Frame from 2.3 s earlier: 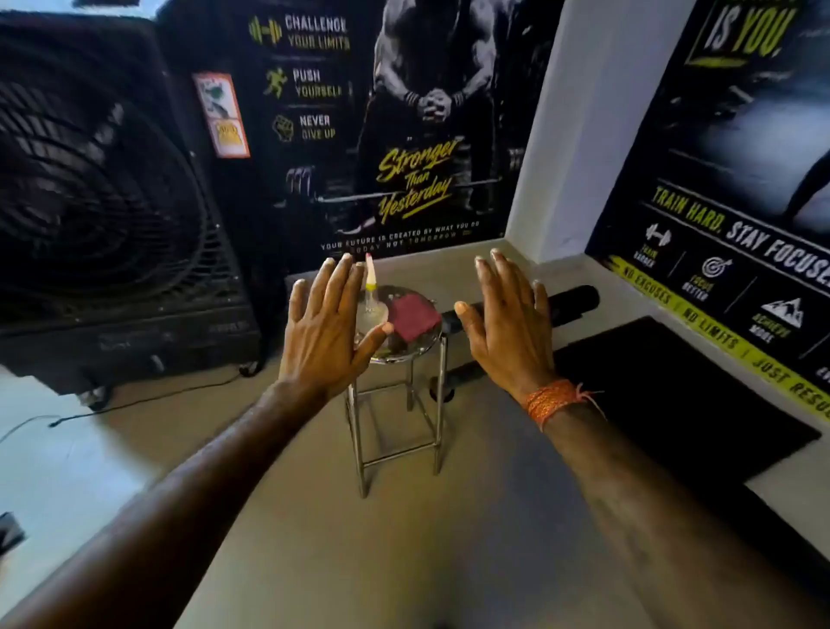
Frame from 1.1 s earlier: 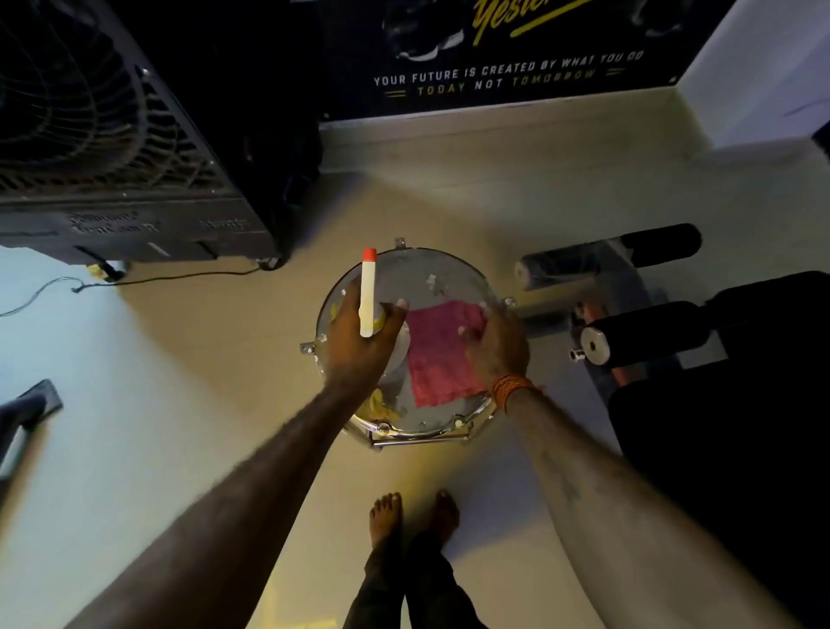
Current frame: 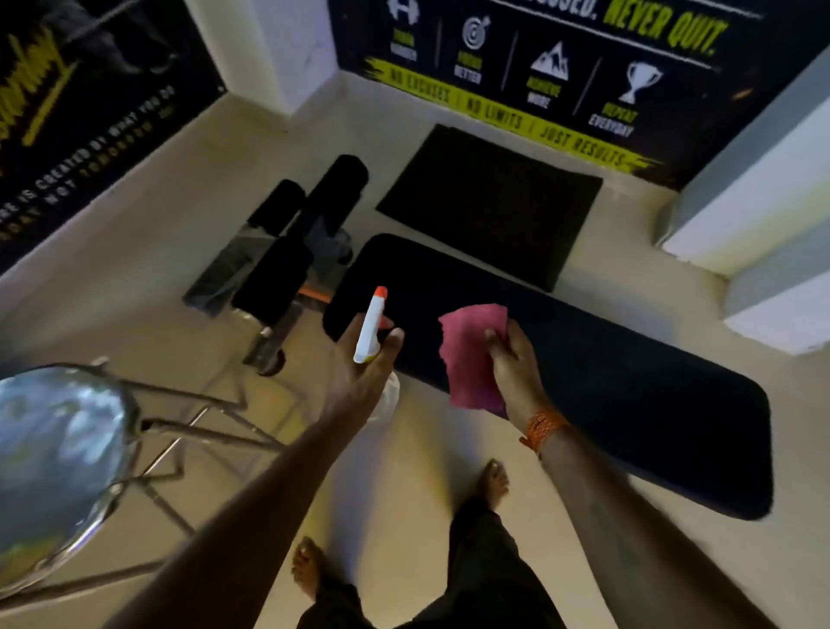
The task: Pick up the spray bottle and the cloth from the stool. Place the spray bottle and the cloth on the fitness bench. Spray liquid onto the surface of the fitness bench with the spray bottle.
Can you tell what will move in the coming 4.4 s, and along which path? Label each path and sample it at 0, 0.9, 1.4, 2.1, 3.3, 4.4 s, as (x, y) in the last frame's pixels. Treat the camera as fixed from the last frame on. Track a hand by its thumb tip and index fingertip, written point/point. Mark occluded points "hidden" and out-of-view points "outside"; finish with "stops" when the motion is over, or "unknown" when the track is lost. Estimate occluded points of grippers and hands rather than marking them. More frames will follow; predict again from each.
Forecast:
clear spray bottle with white and red trigger head: (372, 359) (523, 340) (504, 341) (385, 333) (377, 347) (441, 339)
pink cloth: (473, 355) (557, 360) stops
left hand: (402, 331)/(392, 330) (541, 325)/(535, 325) (520, 328)/(515, 320) (396, 302)/(398, 309) (385, 312)/(380, 311) (464, 317)/(459, 321)
right hand: (486, 332)/(480, 318) (574, 361)/(589, 341) (526, 353)/(535, 327) (413, 336)/(411, 289) (412, 336)/(413, 291) (479, 348)/(505, 319)

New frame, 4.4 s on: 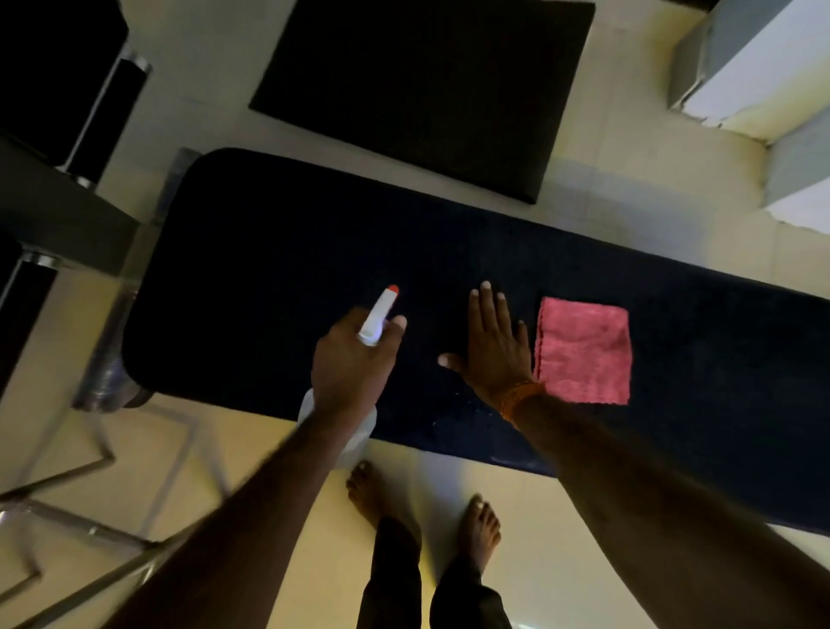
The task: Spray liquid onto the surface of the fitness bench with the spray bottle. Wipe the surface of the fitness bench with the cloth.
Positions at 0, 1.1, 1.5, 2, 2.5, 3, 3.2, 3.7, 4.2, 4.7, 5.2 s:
clear spray bottle with white and red trigger head: (355, 370) (370, 509) (436, 423) (468, 354) (478, 334) (536, 305) (597, 308) (628, 328) stops
pink cloth: (584, 351) (584, 351) (584, 351) (584, 351) (584, 351) (605, 337) (729, 348) (795, 415) (648, 438) (404, 338) (243, 220)
left hand: (396, 317)/(389, 322) (419, 473)/(406, 458) (502, 384)/(480, 383) (532, 304)/(542, 312) (555, 283)/(546, 294) (614, 266)/(610, 271) (679, 271)/(680, 272) (724, 352)/(658, 311) (600, 363)/(613, 391) (381, 316)/(358, 294) (219, 240)/(191, 219)
right hand: (439, 353)/(479, 289) (476, 438)/(491, 364) (507, 403)/(532, 330) (522, 379)/(544, 310) (522, 375)/(546, 306) (627, 327)/(633, 316) (749, 331)/(754, 318) (809, 391)/(804, 378) (673, 416)/(644, 402) (437, 298)/(432, 294) (264, 186)/(249, 175)

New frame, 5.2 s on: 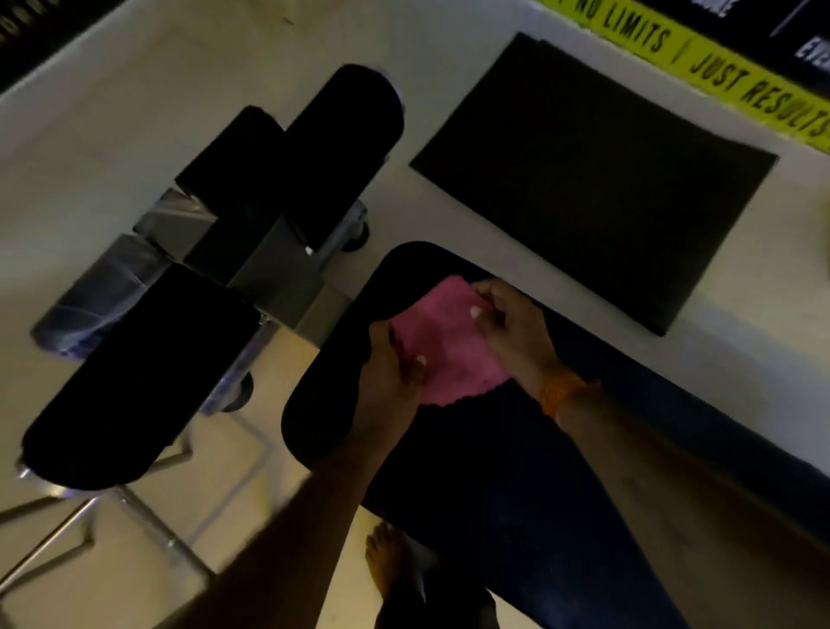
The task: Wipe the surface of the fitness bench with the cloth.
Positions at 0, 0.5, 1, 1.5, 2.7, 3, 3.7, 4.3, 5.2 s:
pink cloth: (449, 342) (434, 282) (433, 289) (419, 272) (497, 319) (503, 320) (567, 352) (650, 392) (739, 433)
left hand: (422, 356)/(399, 323) (430, 379)/(369, 291) (431, 381)/(368, 290) (422, 403)/(352, 327) (474, 424)/(432, 339) (488, 433)/(446, 350) (532, 455)/(501, 364) (574, 478)/(546, 382) (645, 518)/(625, 421)
right hand: (477, 314)/(468, 301) (390, 290)/(422, 249) (408, 315)/(403, 279) (389, 276)/(392, 242) (476, 323)/(483, 288) (472, 321)/(483, 287) (535, 345)/(551, 312) (616, 382)/(642, 353) (709, 430)/(736, 406)

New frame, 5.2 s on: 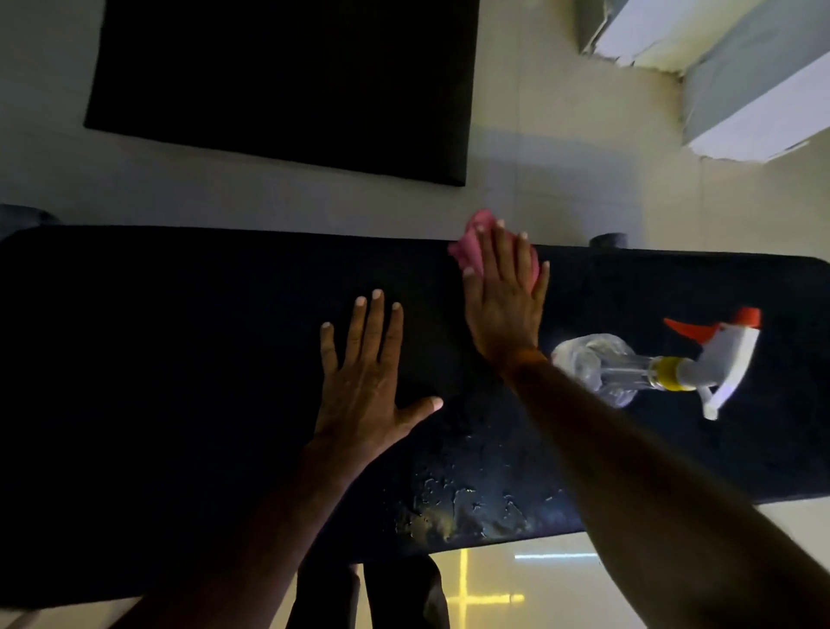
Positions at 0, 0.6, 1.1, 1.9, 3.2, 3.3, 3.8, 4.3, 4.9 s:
pink cloth: (494, 255) (504, 297) (499, 327) (345, 363) (76, 354) (58, 430) outside (95, 470) (43, 517)
left hand: (444, 396)/(391, 308) (459, 402)/(410, 308) (440, 449)/(407, 348) (296, 497)/(236, 391) (132, 526)/(14, 478) (126, 522)/(13, 492) (181, 518)/outside (53, 556)/(19, 552) outside/(2, 558)
right hand: (474, 268)/(489, 227) (481, 316)/(504, 277) (480, 345)/(502, 303) (338, 387)/(328, 336) (70, 393)/(38, 338) (78, 470)/(18, 437) outside (77, 463)/(23, 409) (18, 496)/(3, 476)

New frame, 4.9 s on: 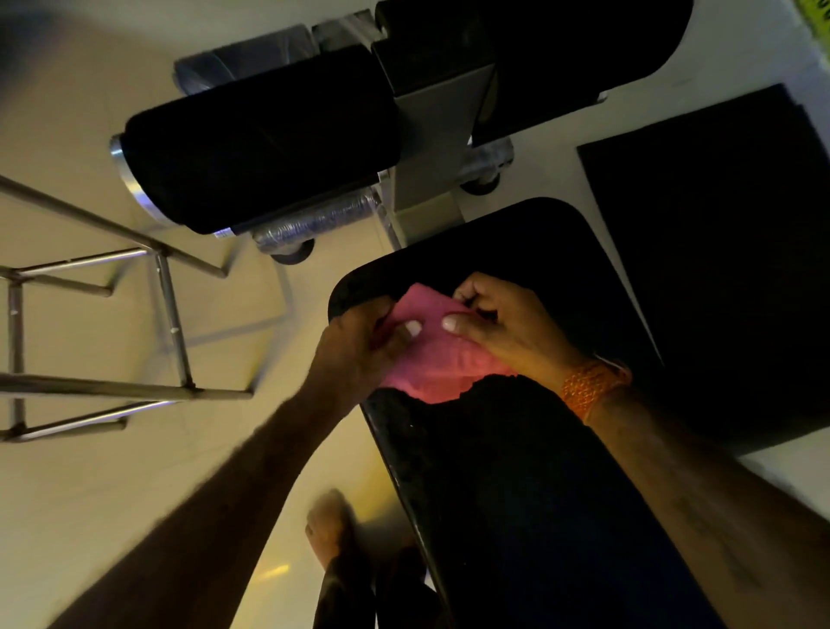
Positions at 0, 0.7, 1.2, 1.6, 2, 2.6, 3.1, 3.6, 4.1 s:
pink cloth: (437, 346) (398, 308) (386, 353) (412, 419) (429, 407) (448, 415) (447, 530) (468, 553) (481, 574)
left hand: (417, 324)/(403, 334) (445, 303)/(419, 253) (419, 346)/(403, 297) (449, 432)/(452, 379) (463, 421)/(460, 368) (489, 426)/(493, 374) (477, 558)/(493, 500) (500, 569)/(508, 508) (506, 590)/(515, 534)
right hand: (444, 323)/(450, 305) (472, 336)/(480, 290) (472, 356)/(486, 309) (484, 403)/(497, 354) (503, 474)/(524, 425) (512, 524)/(539, 477) (529, 567)/(558, 518) (543, 627)/(571, 573) (558, 624)/(589, 571)

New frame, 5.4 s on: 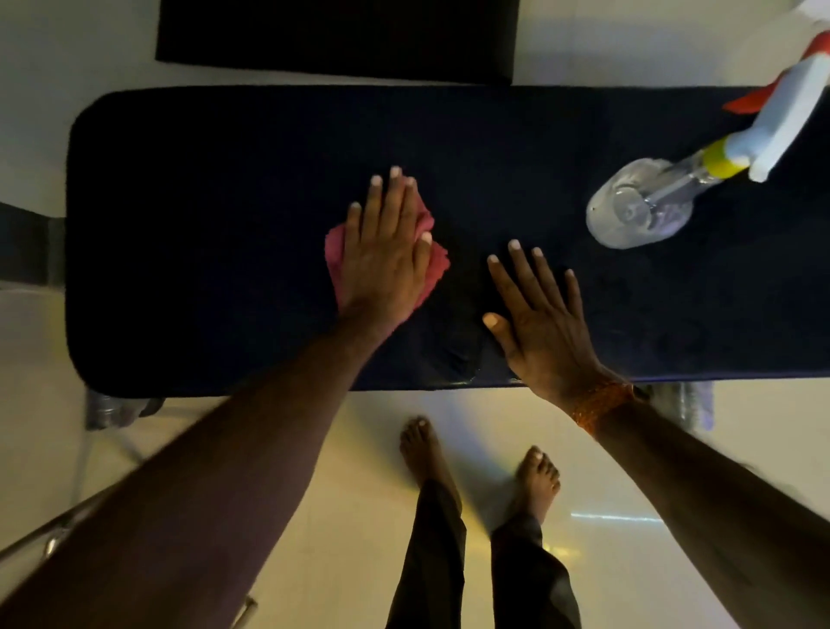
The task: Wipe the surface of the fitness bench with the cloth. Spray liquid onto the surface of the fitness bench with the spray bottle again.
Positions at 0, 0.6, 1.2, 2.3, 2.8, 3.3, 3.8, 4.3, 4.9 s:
clear spray bottle with white and red trigger head: (677, 183) (677, 183) (677, 183) (677, 183) (677, 183) (677, 183) (677, 183) (677, 183) (660, 187)
pink cloth: (385, 252) (437, 338) (534, 357) (489, 259) (527, 267) (546, 294) (523, 257) (509, 236) (502, 223)
left hand: (417, 229)/(397, 179) (471, 332)/(463, 276) (568, 359)/(557, 307) (517, 252)/(502, 200) (565, 260)/(562, 205) (579, 292)/(568, 237) (554, 229)/(529, 176) (546, 218)/(521, 158) (599, 262)/(598, 167)
right hand: (491, 311)/(499, 261) (538, 342)/(546, 289) (617, 346)/(613, 295) (605, 325)/(624, 283) (597, 323)/(624, 280) (624, 332)/(641, 289) (612, 329)/(637, 287) (600, 317)/(629, 274) (654, 173)/(731, 135)

